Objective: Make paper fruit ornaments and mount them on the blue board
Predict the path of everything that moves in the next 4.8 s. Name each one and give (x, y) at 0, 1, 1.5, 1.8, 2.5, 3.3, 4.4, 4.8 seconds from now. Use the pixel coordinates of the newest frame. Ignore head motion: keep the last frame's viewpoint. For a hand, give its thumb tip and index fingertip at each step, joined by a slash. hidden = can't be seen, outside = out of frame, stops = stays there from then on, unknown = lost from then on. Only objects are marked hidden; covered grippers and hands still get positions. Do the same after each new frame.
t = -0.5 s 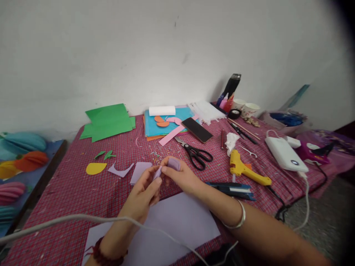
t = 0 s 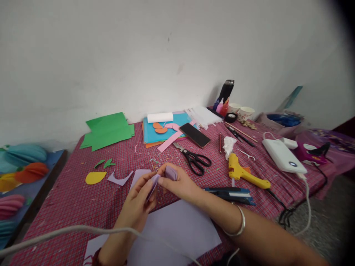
rounded purple paper cutouts: (165, 176) (163, 176) (163, 179) (166, 177) (163, 184) (162, 183) (162, 182) (167, 175)
left hand: (157, 179)/(157, 176) (150, 191)/(154, 168) (163, 193)/(156, 168) (165, 189)/(160, 174) (161, 188)/(160, 181) (162, 189)/(157, 187) (154, 189)/(150, 172) (146, 180)/(145, 176)
right hand: (156, 181)/(160, 177) (156, 178)/(157, 173) (159, 181)/(157, 178) (153, 186)/(154, 177) (158, 201)/(155, 191) (161, 195)/(159, 184) (149, 197)/(154, 186) (160, 175)/(159, 177)

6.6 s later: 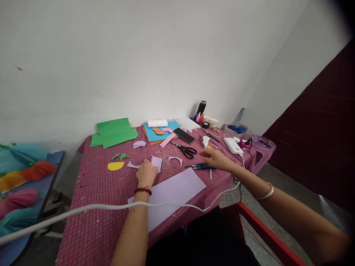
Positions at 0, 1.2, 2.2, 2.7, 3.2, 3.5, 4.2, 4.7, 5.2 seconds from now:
stack of purple paper squares: (156, 163) (176, 184) (156, 206) (140, 195) (125, 184) (160, 163) (159, 165) stops
left hand: (154, 166)/(150, 165) (179, 184)/(170, 178) unknown
right hand: (202, 159)/(197, 156) (181, 188)/(176, 185) (168, 210)/(164, 211) unknown

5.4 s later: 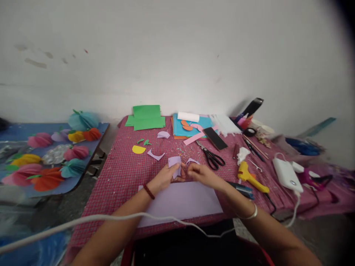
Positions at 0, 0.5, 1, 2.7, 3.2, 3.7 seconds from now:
rounded purple paper cutouts: (163, 134) (163, 134) (161, 134) (168, 156) (169, 157) (167, 154)
stack of purple paper squares: (175, 165) (179, 172) (178, 166) hidden (165, 159) (158, 155)
left hand: (182, 164)/(184, 167) (186, 182)/(186, 180) (186, 178)/(187, 175) unknown
right hand: (188, 175)/(190, 177) (179, 171)/(178, 172) (163, 139)/(161, 132) (168, 160)/(171, 156) (175, 159)/(172, 151) (173, 157)/(172, 147)

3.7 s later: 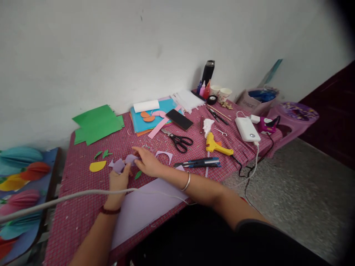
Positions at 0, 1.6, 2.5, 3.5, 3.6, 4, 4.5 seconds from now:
rounded purple paper cutouts: (131, 159) (130, 169) (132, 164) (132, 157) (132, 157) (131, 157) (137, 151)
stack of purple paper squares: (118, 166) hidden (108, 166) (109, 164) (112, 163) (111, 164) (126, 165)
right hand: (136, 161)/(131, 151) (133, 168)/(134, 169) (136, 153)/(137, 160) (135, 155)/(140, 156) (134, 155)/(140, 156) (136, 160)/(139, 161) (134, 157)/(138, 157)

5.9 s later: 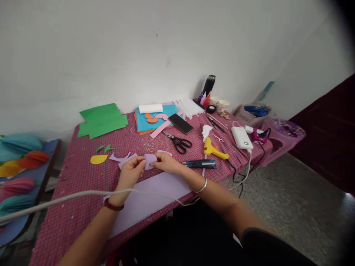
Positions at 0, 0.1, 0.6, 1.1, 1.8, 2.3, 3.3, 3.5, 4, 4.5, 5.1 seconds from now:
rounded purple paper cutouts: (150, 160) (150, 161) (153, 163) (150, 160) (154, 163) (148, 160) (148, 168) (145, 165) (145, 166) (147, 164) (153, 161)
left hand: (146, 161)/(147, 161) (146, 161)/(147, 161) (153, 166)/(153, 166) (149, 163)/(148, 165) (151, 165)/(151, 168) (149, 164)/(146, 168) (147, 167)/(143, 167) (144, 164)/(141, 165) (145, 164)/(140, 167) (146, 165)/(143, 167) (152, 164)/(148, 168)
right hand: (150, 165)/(152, 165) (150, 165)/(151, 165) (158, 164)/(156, 163) (155, 160)/(156, 160) (161, 161)/(158, 164) (156, 165)/(154, 153) (151, 167)/(154, 169) (154, 156)/(153, 170) (148, 165)/(156, 173) (153, 167)/(152, 164) (157, 161)/(158, 162)

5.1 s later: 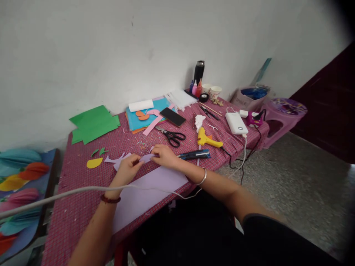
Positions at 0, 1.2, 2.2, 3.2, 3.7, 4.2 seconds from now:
rounded purple paper cutouts: (146, 158) (148, 162) (137, 172) (135, 173) (140, 172) (140, 172)
black-handled scissors: (171, 135) (171, 135) (169, 135) (167, 170) stops
left hand: (146, 161)/(142, 165) (149, 164)/(149, 163) (140, 173)/(141, 172) (141, 172)/(140, 166) (146, 173)/(144, 167) (147, 174)/(144, 169)
right hand: (151, 157)/(152, 158) (153, 161)/(152, 162) (172, 141)/(171, 137) (177, 180)/(159, 168) (175, 177)/(160, 168) (175, 178)/(162, 169)

